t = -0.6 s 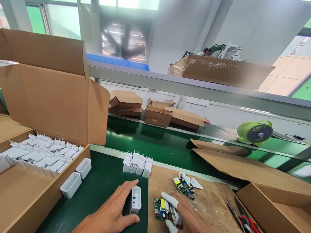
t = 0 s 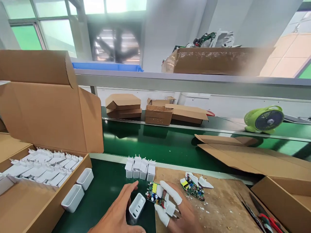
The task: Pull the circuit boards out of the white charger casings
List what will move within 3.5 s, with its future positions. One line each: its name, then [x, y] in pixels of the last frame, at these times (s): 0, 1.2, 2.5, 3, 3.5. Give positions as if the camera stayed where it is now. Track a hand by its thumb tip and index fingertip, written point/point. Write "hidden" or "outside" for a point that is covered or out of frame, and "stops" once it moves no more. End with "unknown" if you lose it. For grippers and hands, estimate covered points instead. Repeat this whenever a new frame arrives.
white charger casing: [137, 206] [137, 209] [144, 211] [142, 210] [148, 204]
circuit board with white plug cap: [156, 195] [147, 207] [139, 201] [139, 200] hidden
left hand: outside/[138, 184] [134, 211]/[144, 192] [142, 202]/[141, 187] [140, 211]/[140, 188] [146, 219]/[139, 187]
right hand: [162, 207]/[161, 185] [160, 225]/[145, 198] [153, 223]/[139, 204] unknown

